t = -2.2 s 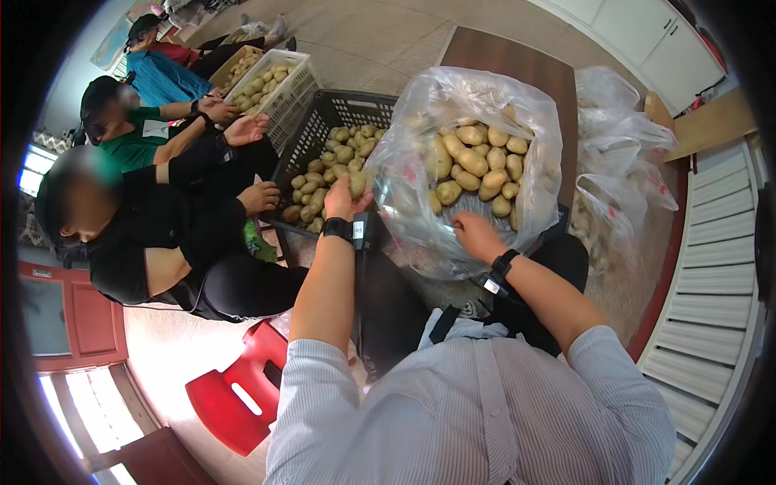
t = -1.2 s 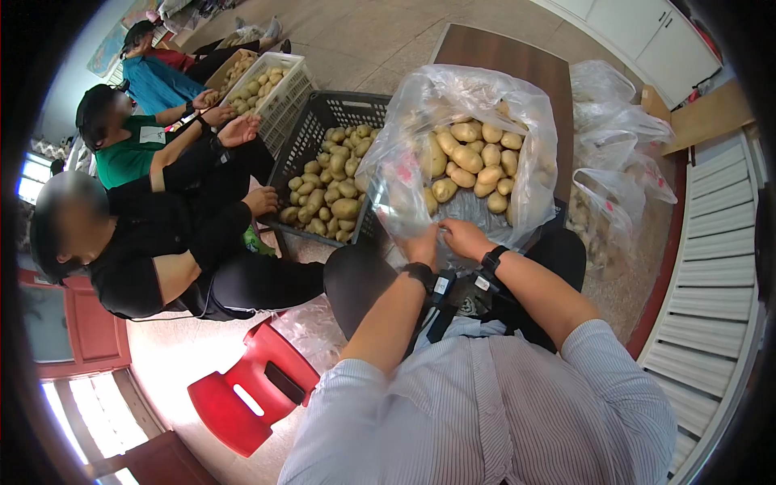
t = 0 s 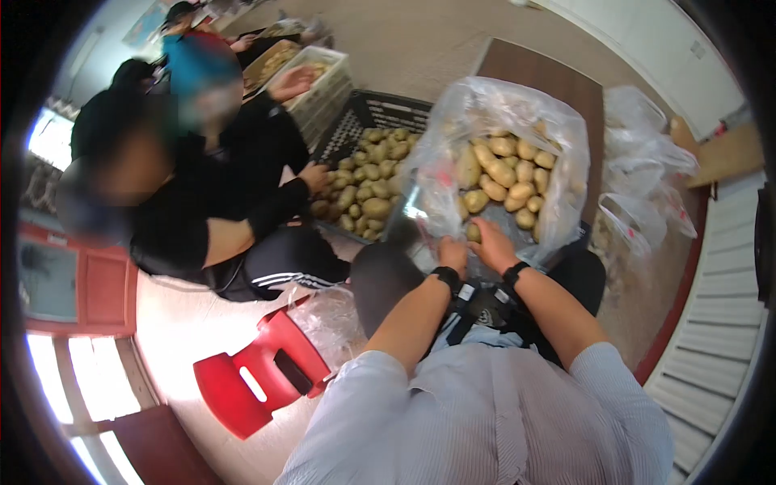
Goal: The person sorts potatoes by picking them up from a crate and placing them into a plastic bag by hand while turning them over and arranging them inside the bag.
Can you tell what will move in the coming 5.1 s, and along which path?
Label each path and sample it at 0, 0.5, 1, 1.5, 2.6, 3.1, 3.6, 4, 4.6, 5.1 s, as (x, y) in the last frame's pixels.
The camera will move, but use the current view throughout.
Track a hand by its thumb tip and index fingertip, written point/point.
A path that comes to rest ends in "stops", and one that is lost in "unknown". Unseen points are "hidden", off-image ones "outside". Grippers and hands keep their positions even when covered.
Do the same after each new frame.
yellow potato: (473, 232) (493, 222) (447, 211) (382, 189) hidden hidden hidden hidden hidden hidden
yellow potato: hidden hidden hidden hidden hidden (483, 219) (454, 205) (435, 190) (393, 183) (387, 187)
left hand: (460, 245)/(460, 243) (445, 218)/(432, 218) (440, 191)/(450, 201) (372, 175)/(386, 182) (428, 176)/(432, 180) (436, 181)/(438, 184) (452, 191)/(454, 197) (430, 175)/(434, 183) (384, 177)/(393, 179) (375, 185)/(380, 188)
right hand: (472, 245)/(475, 221) (492, 223)/(491, 213) (467, 220)/(469, 209) (475, 227)/(471, 210) (476, 237)/(467, 228) (478, 226)/(482, 209) (452, 203)/(455, 204) (470, 214)/(472, 198) (486, 226)/(480, 215) (486, 241)/(485, 223)

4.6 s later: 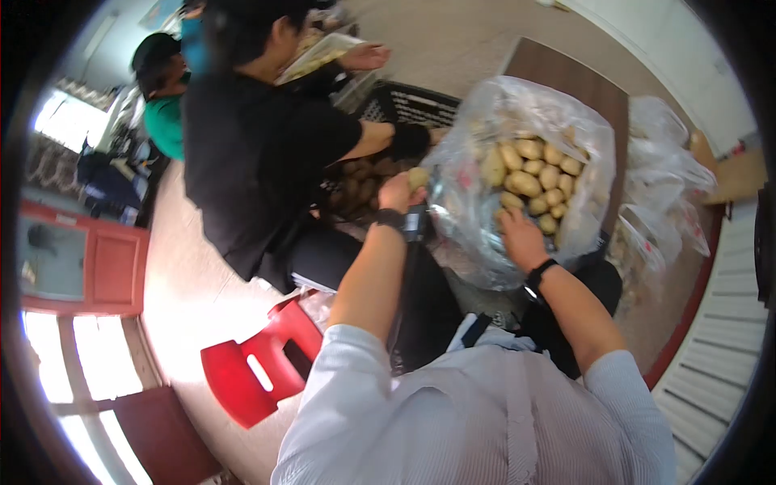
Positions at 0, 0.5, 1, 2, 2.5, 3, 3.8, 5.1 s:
oblong yellow potato: (502, 221) (506, 229) (510, 236) (487, 218) (469, 211) (441, 184) (404, 183) hidden
yellow potato: (512, 202) (512, 202) (512, 202) (512, 202) (512, 202) (512, 202) (516, 224) (476, 210)
left hand: (409, 172)/(417, 174) (397, 179)/(402, 182) (422, 173)/(426, 179) (471, 188)/(469, 194) (474, 189)/(475, 204) (433, 166)/(445, 180) (401, 176)/(400, 182) (471, 187)/(471, 198)
right hand: (509, 229)/(504, 218) (508, 245)/(509, 226) (511, 250)/(512, 230) (491, 212)/(486, 227) (482, 201)/(478, 226) (510, 224)/(503, 209) (519, 237)/(513, 225) (483, 206)/(486, 201)

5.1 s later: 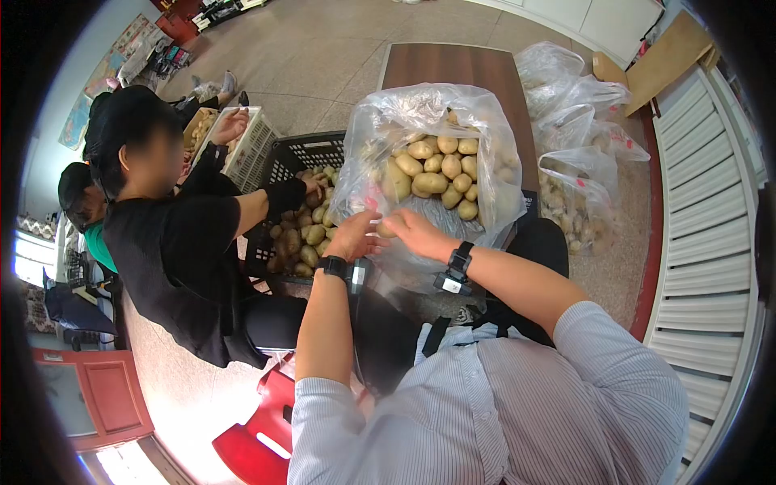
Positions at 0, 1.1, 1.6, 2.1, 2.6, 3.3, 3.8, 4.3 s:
yellow potato: (387, 228) (334, 221) (327, 227) (310, 236) hidden hidden hidden hidden
yellow potato: (467, 210) (467, 210) (467, 210) (444, 199) (444, 206) (377, 229) (338, 224) hidden
left hand: (373, 209)/(380, 218) (322, 213)/(332, 214) (318, 223)/(326, 224) (327, 240)/(317, 243) (319, 224)/(321, 222) (360, 211)/(367, 214) (329, 213)/(337, 215) (336, 209)/(335, 220)
right hand: (388, 222)/(392, 216) (473, 198)/(483, 173) (464, 197)/(459, 181) (460, 204)/(449, 192) (449, 217)/(441, 201) (382, 219)/(381, 227) (398, 220)/(401, 213) (377, 251)/(373, 233)

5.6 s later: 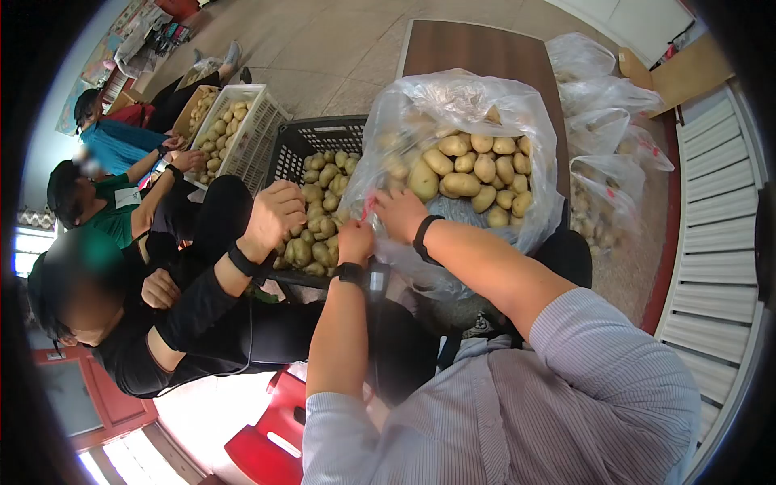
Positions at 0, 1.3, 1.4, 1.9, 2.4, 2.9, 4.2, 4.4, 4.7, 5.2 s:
left hand: (363, 222)/(364, 227) (408, 217)/(400, 206) (427, 224)/(425, 212) (408, 200)/(390, 186) (384, 195)/(365, 184) (379, 191)/(377, 198) (426, 230)/(419, 222) (447, 256)/(441, 251) (447, 249)/(443, 246) (443, 241)/(440, 240)
right hand: (389, 220)/(377, 206) (457, 243)/(444, 224) (455, 239)/(444, 222) (459, 237)/(445, 221) (459, 208)/(459, 180) (474, 106)/(477, 107) (538, 227)/(537, 230) (534, 232)/(534, 232) (496, 239)/(491, 232) (466, 247)/(451, 233)

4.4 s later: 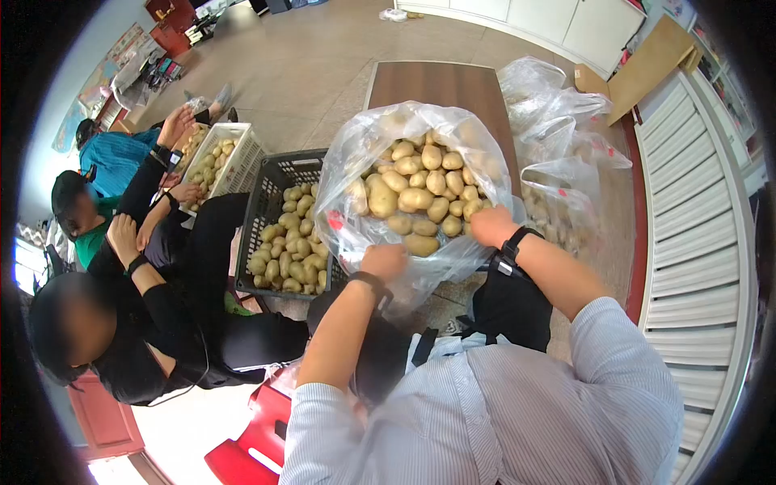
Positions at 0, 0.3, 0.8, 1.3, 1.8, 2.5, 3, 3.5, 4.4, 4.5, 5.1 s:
oblong yellow potato: (420, 245) (420, 245) (420, 245) (409, 239) (387, 247) (312, 246) (318, 251) hidden hidden hidden hidden
oblong yellow potato: hidden hidden hidden hidden hidden hidden (412, 245) (422, 249) (359, 249) (358, 247) (319, 239)
left hand: (404, 257)/(400, 255) (402, 250)/(400, 250) (397, 241)/(396, 242) (388, 234)/(388, 236) (377, 229)/(385, 230) (297, 238)/(306, 242) (310, 252)/(301, 250) (303, 247)/(307, 251) (356, 225)/(366, 235) (353, 225)/(363, 236) (303, 235)/(315, 236)
right hand: (482, 229)/(483, 231) (444, 236)/(439, 231) (422, 250)/(407, 239) (411, 253)/(403, 230) (389, 240)/(398, 237) (424, 251)/(418, 235) (425, 249)/(411, 238) (428, 259)/(422, 239) (364, 241)/(366, 249) (367, 239)/(370, 243) (409, 239)/(395, 228)

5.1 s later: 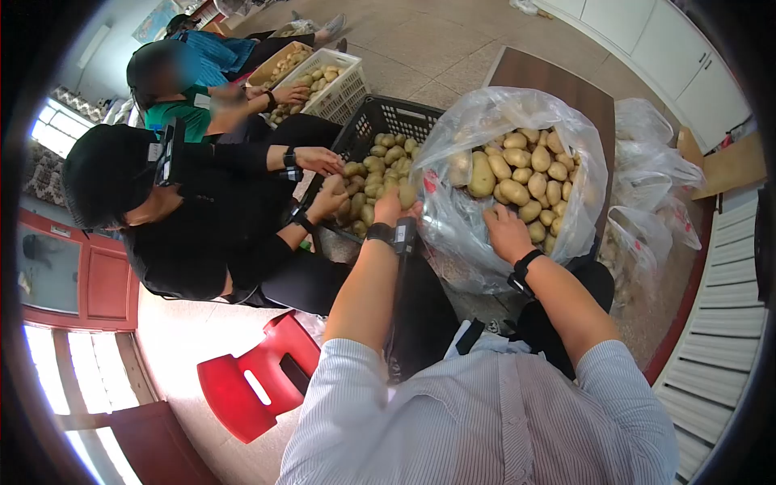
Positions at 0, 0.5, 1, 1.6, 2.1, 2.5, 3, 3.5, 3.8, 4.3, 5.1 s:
yellow potato: (492, 215) (499, 234) (512, 243) (465, 212) (431, 191) (404, 200) (399, 200) hidden hidden hidden hidden
yellow potato: hidden hidden hidden hidden hidden hidden (542, 232) (542, 232) (536, 236) (531, 237) (486, 221)
left hand: (393, 184)/(404, 190) (390, 202)/(387, 204) (397, 195)/(399, 199) (455, 192)/(458, 203) (423, 190)/(429, 188) (407, 201)/(397, 200) (404, 205)/(385, 205) (394, 207)/(374, 207) (399, 188)/(399, 187) (445, 189)/(442, 185) (484, 198)/(489, 208)
right hand: (497, 229)/(488, 213) (504, 245)/(499, 229) (509, 253)/(510, 230) (463, 211)/(467, 206) (503, 226)/(511, 213) (535, 238)/(545, 222) (547, 237)/(563, 219) (542, 240)/(555, 224) (537, 249)/(541, 232) (528, 247)/(526, 236) (495, 212)/(497, 207)

